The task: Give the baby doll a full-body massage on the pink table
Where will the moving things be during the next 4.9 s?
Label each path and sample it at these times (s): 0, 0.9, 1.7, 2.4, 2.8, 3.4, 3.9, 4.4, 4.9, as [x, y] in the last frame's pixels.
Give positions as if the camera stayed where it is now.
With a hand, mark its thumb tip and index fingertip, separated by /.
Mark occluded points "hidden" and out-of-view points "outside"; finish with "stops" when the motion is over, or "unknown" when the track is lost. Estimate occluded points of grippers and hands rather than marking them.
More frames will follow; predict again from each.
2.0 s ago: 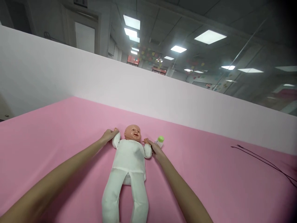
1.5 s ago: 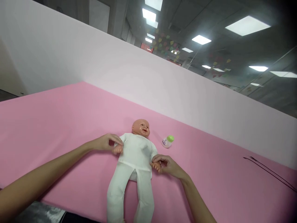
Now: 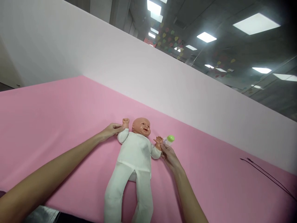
baby doll in white outfit: [135, 160] [134, 159] [135, 159] [134, 159] [135, 160] [133, 154] [135, 156] stops
left hand: [124, 128]/[121, 134] [122, 123]/[119, 131] [117, 120]/[113, 113] [113, 125]/[118, 123] [121, 141]/[126, 137] [120, 135]/[123, 135] [166, 127]/[168, 134] unknown
right hand: [160, 144]/[156, 142] [160, 142]/[156, 143] [171, 153]/[170, 149] [171, 155]/[172, 152] [160, 156]/[160, 152] [162, 155]/[161, 149] [169, 143]/[174, 136] [161, 160]/[165, 138] [148, 156]/[154, 134]

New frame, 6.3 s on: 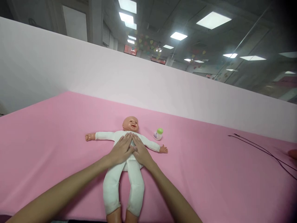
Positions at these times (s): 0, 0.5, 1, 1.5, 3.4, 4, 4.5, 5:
left hand: [136, 147]/[133, 135] [130, 154]/[128, 140] [120, 156]/[118, 143] [124, 151]/[121, 139] [142, 131]/[151, 127] [119, 150]/[137, 145] unknown
right hand: [130, 146]/[131, 135] [130, 154]/[129, 142] [134, 156]/[133, 145] [137, 147]/[139, 138] [128, 150]/[135, 128] [138, 140]/[138, 129] [162, 149]/[165, 155] [163, 139]/[162, 145]

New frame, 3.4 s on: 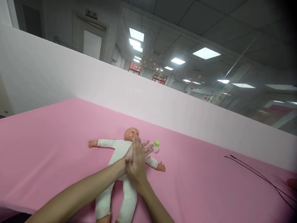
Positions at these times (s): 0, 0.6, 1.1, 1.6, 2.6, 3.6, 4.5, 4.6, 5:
left hand: [141, 140]/[149, 138] [121, 154]/[136, 152] unknown
right hand: [128, 155]/[136, 137] [138, 148]/[138, 138] [158, 162]/[161, 168] [160, 151]/[158, 157] [154, 142]/[154, 149] [155, 146]/[155, 151] [156, 146]/[156, 151] [149, 145]/[149, 148] [145, 145]/[145, 150]

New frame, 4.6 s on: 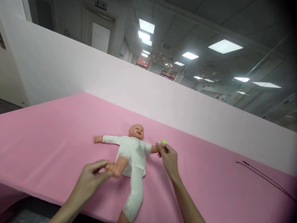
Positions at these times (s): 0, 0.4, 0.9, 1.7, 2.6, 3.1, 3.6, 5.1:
left hand: [115, 170]/[115, 168] [118, 171]/[118, 167] [105, 193]/[106, 187] unknown
right hand: [157, 144]/[156, 148] [152, 144]/[152, 149] [162, 145]/[161, 150] [163, 147]/[163, 155] [162, 148]/[162, 157] [146, 147]/[146, 153] [162, 148]/[162, 156] [141, 222]/[137, 214]

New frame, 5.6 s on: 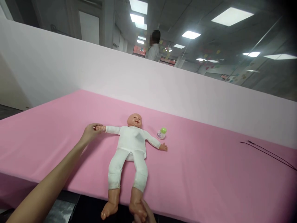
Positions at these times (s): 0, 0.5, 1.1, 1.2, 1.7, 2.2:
left hand: [106, 130]/[103, 128] [128, 127]/[127, 126] [108, 118]/[107, 121] [112, 119]/[111, 120] [127, 131]/[127, 128] [115, 121]/[113, 121]

